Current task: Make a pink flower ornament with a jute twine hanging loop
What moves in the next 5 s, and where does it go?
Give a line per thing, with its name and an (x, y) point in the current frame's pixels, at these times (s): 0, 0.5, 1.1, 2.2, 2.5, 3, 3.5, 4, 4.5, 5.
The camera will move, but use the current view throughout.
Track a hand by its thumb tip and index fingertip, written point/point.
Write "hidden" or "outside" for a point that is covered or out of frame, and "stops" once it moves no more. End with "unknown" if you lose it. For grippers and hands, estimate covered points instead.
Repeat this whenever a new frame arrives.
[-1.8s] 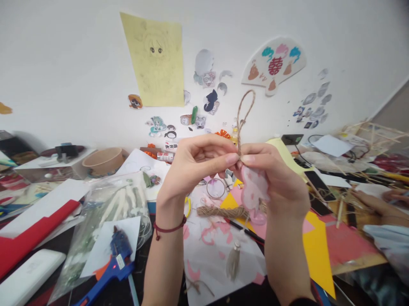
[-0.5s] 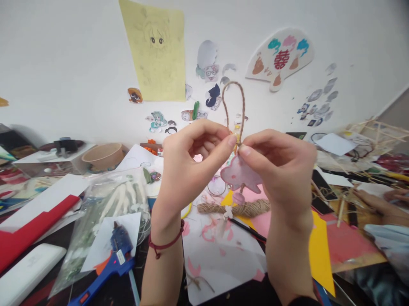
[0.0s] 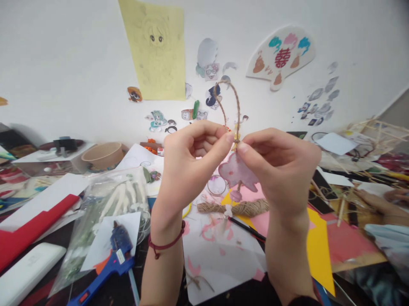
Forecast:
pink flower ornament with twine loop and tassel: (238, 172) (232, 169) (243, 175) (231, 169) (230, 168) (247, 181) (255, 186) (257, 187) (257, 187) (252, 187)
left hand: (246, 135)/(232, 145) (244, 134)/(233, 145) (248, 135)/(234, 144) (241, 133)/(233, 145) (242, 133)/(232, 143) (239, 146)/(239, 142) (240, 157)/(238, 152) (244, 158)/(237, 152) stops
right hand: (238, 144)/(241, 151) (235, 142)/(236, 153) (240, 144)/(243, 151) (238, 143)/(237, 148) (236, 143)/(235, 149) (235, 149)/(240, 160) (233, 153)/(242, 167) stops

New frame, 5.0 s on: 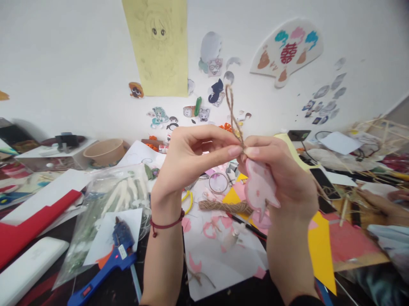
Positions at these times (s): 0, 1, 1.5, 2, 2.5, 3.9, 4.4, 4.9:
pink flower ornament with twine loop and tassel: (259, 184) (251, 182) (247, 182) (249, 184) (252, 187) (250, 188) (243, 182) (241, 181)
left hand: (252, 155)/(243, 150) (251, 156)/(237, 151) (248, 160)/(237, 153) (246, 160)/(241, 153) (249, 166)/(240, 156) (248, 164)/(237, 157) (247, 153)/(236, 152) (241, 158)/(233, 151)
right hand: (239, 150)/(249, 166) (240, 151)/(246, 155) (240, 155)/(244, 162) (241, 154)/(247, 161) (239, 157)/(248, 163) (240, 159)/(245, 166) (240, 154)/(241, 162) (238, 153)/(240, 158)

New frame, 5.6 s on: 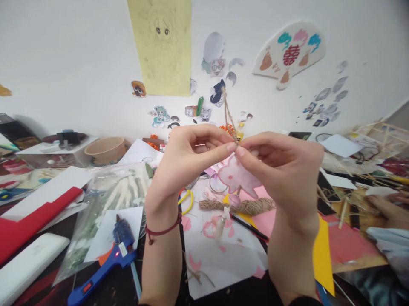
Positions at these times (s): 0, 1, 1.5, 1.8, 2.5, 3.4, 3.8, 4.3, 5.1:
pink flower ornament with twine loop and tassel: (238, 175) (244, 184) (239, 177) (236, 178) (221, 166) (205, 169) (228, 157) (228, 142) (239, 175)
left hand: (242, 150)/(235, 147) (243, 161)/(236, 155) (243, 156)/(234, 151) (239, 155)/(232, 149) (222, 149)/(221, 143) (215, 114)/(217, 127) (256, 7)/(260, 36) unknown
right hand: (237, 151)/(238, 154) (236, 157)/(240, 162) (235, 155)/(238, 158) (233, 152)/(236, 156) (221, 146)/(224, 146) (209, 156)/(211, 152) (232, 159)/(227, 126) (253, 145)/(234, 118) (243, 139)/(243, 139)

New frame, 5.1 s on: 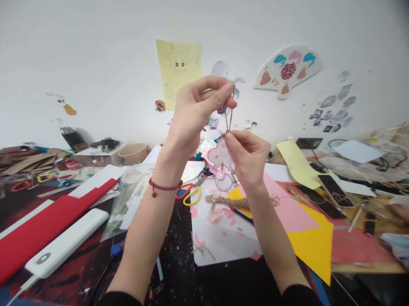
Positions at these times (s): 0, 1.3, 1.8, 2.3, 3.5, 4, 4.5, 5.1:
pink flower ornament with twine loop and tassel: (221, 155) (204, 138) (217, 158) (217, 167) (210, 170) (207, 169) (207, 164) (200, 171)
left hand: (238, 85)/(235, 94) (213, 77)/(213, 88) (229, 93)/(228, 106) (230, 137)/(223, 115) (217, 143)/(210, 150) (210, 146)/(208, 152) (211, 151)/(203, 155) (207, 141)/(202, 150)
right hand: (224, 135)/(225, 135) (236, 126)/(230, 127) (214, 142)/(214, 139) (219, 149)/(215, 151) (209, 154)/(208, 160) (210, 155)/(204, 160) (213, 152)/(206, 155) (202, 160)/(199, 153)

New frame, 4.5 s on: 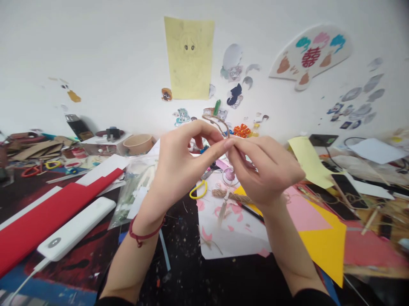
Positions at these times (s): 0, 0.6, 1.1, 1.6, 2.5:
pink flower ornament with twine loop and tassel: (227, 156) (219, 163) stops
left hand: (233, 141)/(223, 145) (231, 129)/(223, 139) (235, 132)/(226, 142) (239, 138)/(231, 149) (200, 143)/(200, 142)
right hand: (233, 142)/(225, 146) (221, 151)/(218, 143) (229, 147)/(227, 148) (228, 146)/(226, 152) (225, 146)/(224, 149)

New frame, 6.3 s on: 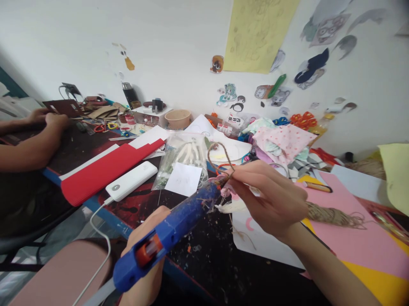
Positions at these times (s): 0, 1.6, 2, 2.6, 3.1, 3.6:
pink flower ornament with twine loop and tassel: (226, 184) (227, 184) (227, 184) (227, 181) (230, 176) (307, 167)
blue hot glue gun: hidden hidden hidden (179, 199) (190, 188) (194, 212)
right hand: (232, 180)/(228, 182) (233, 183)/(229, 184) (233, 182)/(228, 185) (237, 172)/(237, 176) (239, 166)/(240, 165) (317, 151)/(329, 147)

